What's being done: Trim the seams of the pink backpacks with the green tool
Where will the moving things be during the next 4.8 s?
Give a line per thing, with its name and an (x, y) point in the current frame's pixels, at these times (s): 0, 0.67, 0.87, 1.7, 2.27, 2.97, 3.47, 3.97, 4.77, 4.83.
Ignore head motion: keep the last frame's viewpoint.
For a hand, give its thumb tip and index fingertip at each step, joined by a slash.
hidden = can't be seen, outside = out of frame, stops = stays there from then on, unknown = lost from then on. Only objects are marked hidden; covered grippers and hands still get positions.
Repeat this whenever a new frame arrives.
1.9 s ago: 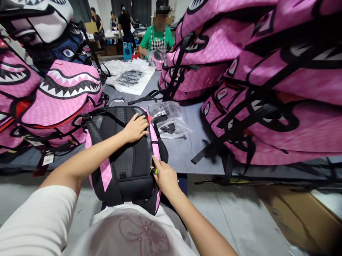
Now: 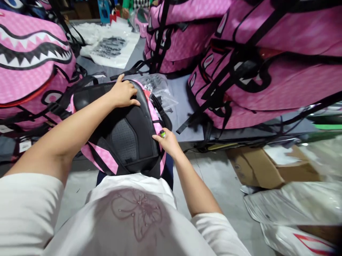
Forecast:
pink shark backpack with black back panel: (118, 128) (114, 115) (114, 116) (110, 116) (109, 115) (107, 116) stops
green pen-shaped trimming tool: (162, 134) (172, 119) (172, 117) (162, 119) (164, 115) (164, 116) (165, 116) (167, 117) (165, 117) (168, 118)
left hand: (141, 106)/(134, 99) (144, 119)/(143, 117) (144, 120)/(143, 120) (144, 119)/(142, 121) stops
right hand: (153, 138)/(158, 137) (167, 113)/(162, 114) (157, 115)/(159, 119) (150, 116)/(152, 120) (149, 114)/(152, 120) (150, 115)/(152, 120) (151, 114)/(153, 120) (152, 115)/(154, 120) stops

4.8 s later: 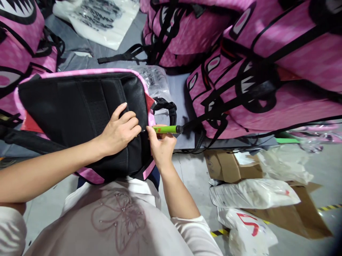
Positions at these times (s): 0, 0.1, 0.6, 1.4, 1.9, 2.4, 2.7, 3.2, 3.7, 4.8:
pink shark backpack with black back panel: (88, 122) (89, 123) hidden (124, 162) (120, 169) (121, 154) (123, 154) (121, 150) (115, 151) (114, 149)
green pen-shaped trimming tool: (165, 129) (169, 132) (250, 246) (140, 161) (126, 155) (133, 153) (139, 143) (140, 135) (129, 125) (128, 128)
left hand: (137, 128)/(135, 130) (138, 129)/(134, 131) (111, 189)/(93, 183) (104, 141)/(101, 132) (104, 138)/(101, 135) (116, 125)/(123, 89) (117, 128)/(129, 88) (118, 120)/(126, 92) (116, 119)/(125, 92) (113, 117)/(124, 92)
right hand: (148, 126)/(150, 130) (151, 128)/(152, 131) (172, 218)/(182, 189) (141, 158)/(134, 156) (117, 142)/(111, 138) (125, 158)/(122, 138) (128, 146)/(133, 129) (130, 132)/(126, 127) (121, 133)/(121, 126) (125, 130)/(115, 129)

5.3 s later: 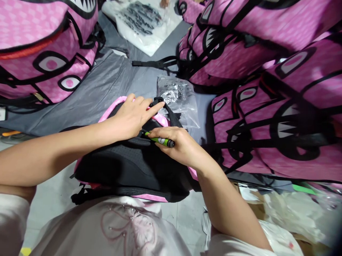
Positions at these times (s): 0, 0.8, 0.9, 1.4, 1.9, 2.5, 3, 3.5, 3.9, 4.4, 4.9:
pink shark backpack with black back panel: (136, 156) (136, 155) (136, 155) (138, 156) (143, 158) (154, 162) (152, 164) (151, 161) (150, 161) (148, 158) (145, 155)
green pen-shaped trimming tool: (159, 139) (155, 137) (156, 139) (155, 139) (154, 140) (142, 149) (140, 150) (143, 146) (139, 150) (131, 137) (131, 137)
left hand: (142, 123)/(161, 103) (141, 122)/(161, 103) (141, 122)/(161, 103) (141, 122)/(161, 103) (130, 124)/(152, 90) (121, 127)/(142, 93) (119, 134)/(142, 94) (119, 126)/(141, 97) (115, 125)/(140, 97) (115, 123)/(138, 96) (114, 122)/(137, 97)
right hand: (156, 141)/(144, 138) (149, 138)/(147, 134) (149, 138)/(147, 134) (148, 138)/(146, 135) (148, 138)/(146, 136) (137, 149)/(135, 147) (134, 150)/(132, 148) (138, 146)/(136, 142) (131, 150)/(129, 144) (128, 139)/(122, 133) (128, 139)/(121, 132)

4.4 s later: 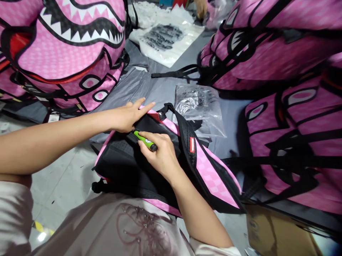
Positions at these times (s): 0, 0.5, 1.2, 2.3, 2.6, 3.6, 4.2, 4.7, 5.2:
pink shark backpack with black back panel: (160, 162) (155, 158) (156, 157) (158, 159) (153, 158) (152, 159) (151, 165) (142, 163) (139, 161)
green pen-shaped trimming tool: (144, 140) (144, 139) (143, 138) (146, 140) (178, 136) (199, 128) (211, 123) (148, 135) (135, 131)
small black strap piece: hidden hidden hidden hidden hidden (195, 125) (182, 119) hidden hidden
left hand: (132, 127)/(154, 104) (131, 126)/(153, 104) (132, 126)/(153, 104) (132, 125)/(152, 104) (133, 125)/(151, 104) (133, 124)/(150, 104) (133, 127)/(152, 103) (129, 139)/(121, 111) (127, 139)/(119, 113)
right hand: (141, 142)/(137, 136) (142, 141)/(136, 135) (142, 141)/(136, 135) (139, 139)/(136, 133) (171, 132)/(166, 128) (198, 127)/(200, 125) (190, 121)/(187, 121) (153, 135)/(146, 136) (134, 130)/(129, 127)

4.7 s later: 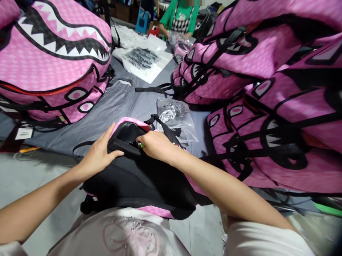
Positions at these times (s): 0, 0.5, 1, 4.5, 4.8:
pink shark backpack with black back panel: (139, 172) (136, 171) (139, 175) (174, 135) (174, 135)
green pen-shaped trimming tool: (141, 145) (129, 142) (181, 143) (215, 11) (146, 4)
clear plastic bag of black parts: (175, 117) (175, 117) (175, 117) (156, 64) (129, 64)
left hand: (122, 150)/(114, 124) (121, 151)/(112, 126) (120, 143)/(108, 122) (114, 146)/(110, 137) (112, 145)/(109, 137)
right hand: (145, 145)/(138, 146) (128, 141)/(122, 139) (159, 146)/(155, 150) outside (141, 7)/(138, 5)

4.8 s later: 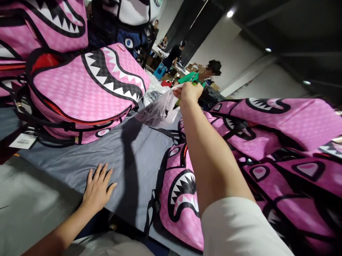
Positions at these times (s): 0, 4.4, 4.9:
green pen-shaped trimming tool: (193, 84) (127, 241) (132, 247)
clear plastic bag of black parts: (159, 110) hidden (151, 119)
pink shark backpack with black back panel: (88, 85) (105, 173) (110, 166)
right hand: (189, 84)/(187, 81) (150, 213)/(134, 199) unknown

